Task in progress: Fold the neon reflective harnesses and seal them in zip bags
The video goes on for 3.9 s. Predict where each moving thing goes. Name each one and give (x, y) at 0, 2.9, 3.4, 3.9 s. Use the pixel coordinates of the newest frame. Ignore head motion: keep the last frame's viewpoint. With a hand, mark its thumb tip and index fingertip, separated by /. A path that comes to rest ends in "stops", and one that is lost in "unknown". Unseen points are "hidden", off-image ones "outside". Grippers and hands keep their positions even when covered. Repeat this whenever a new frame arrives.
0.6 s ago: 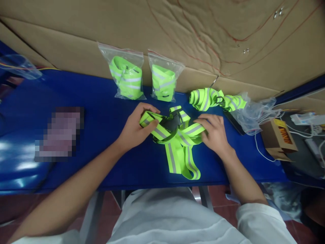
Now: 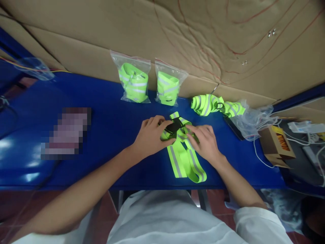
left hand: (171, 136)/(170, 123) (174, 140)/(174, 132) (175, 141)/(175, 134) (173, 143)/(174, 133)

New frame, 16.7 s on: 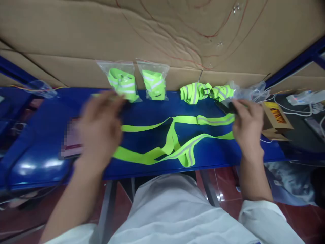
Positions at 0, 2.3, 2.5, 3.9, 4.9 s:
neon reflective harness with black buckle: (174, 139) (178, 106) (178, 107) (170, 113) (165, 117)
left hand: (138, 116)/(153, 102) (170, 64)/(173, 61) (174, 70)/(176, 51) (170, 77)/(179, 69) (178, 91)/(176, 74)
right hand: (237, 117)/(231, 101) (209, 36)/(199, 51) (211, 35)/(199, 47) (188, 51)/(178, 54) (171, 68)/(172, 44)

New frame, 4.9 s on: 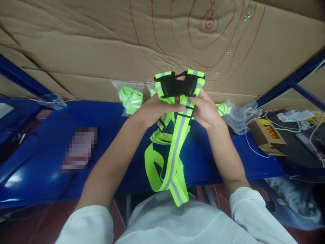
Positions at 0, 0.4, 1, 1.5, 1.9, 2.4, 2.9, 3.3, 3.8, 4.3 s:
neon reflective harness with black buckle: (174, 132) (172, 136) (182, 124) (179, 129) (169, 137) (181, 122) (177, 125) (181, 116) (176, 118) (183, 111)
left hand: (187, 111)/(184, 97) (191, 117)/(189, 101) (195, 129)/(203, 115) (194, 124)/(194, 115) (190, 125)/(188, 121) (188, 133)/(188, 131) (192, 126)/(191, 126) (187, 129)/(188, 127) (189, 123)/(187, 122) (194, 114)/(192, 113)
right hand: (182, 94)/(182, 75) (189, 97)/(187, 89) (204, 81)/(200, 79) (197, 88)/(197, 84) (176, 127)/(174, 111) (189, 93)/(186, 92) unknown

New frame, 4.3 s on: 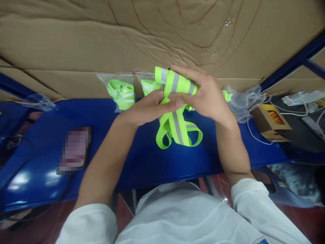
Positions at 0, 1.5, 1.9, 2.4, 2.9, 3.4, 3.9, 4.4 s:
neon reflective harness with black buckle: (176, 102) (195, 75) (193, 78) (178, 90) (193, 100) (196, 82) (188, 71) (189, 74)
left hand: (187, 105)/(187, 103) (180, 111)/(179, 103) (169, 108)/(173, 87) (187, 102)/(180, 64) (198, 113)/(201, 108) (196, 107)/(199, 102) (193, 108)/(190, 105) (196, 102)/(191, 92)
right hand: (170, 95)/(167, 69) (202, 63)/(211, 33) (198, 66)/(204, 45) (180, 83)/(176, 53) (187, 75)/(186, 49) (194, 73)/(207, 23) (184, 71)/(197, 44) (201, 65)/(202, 49)

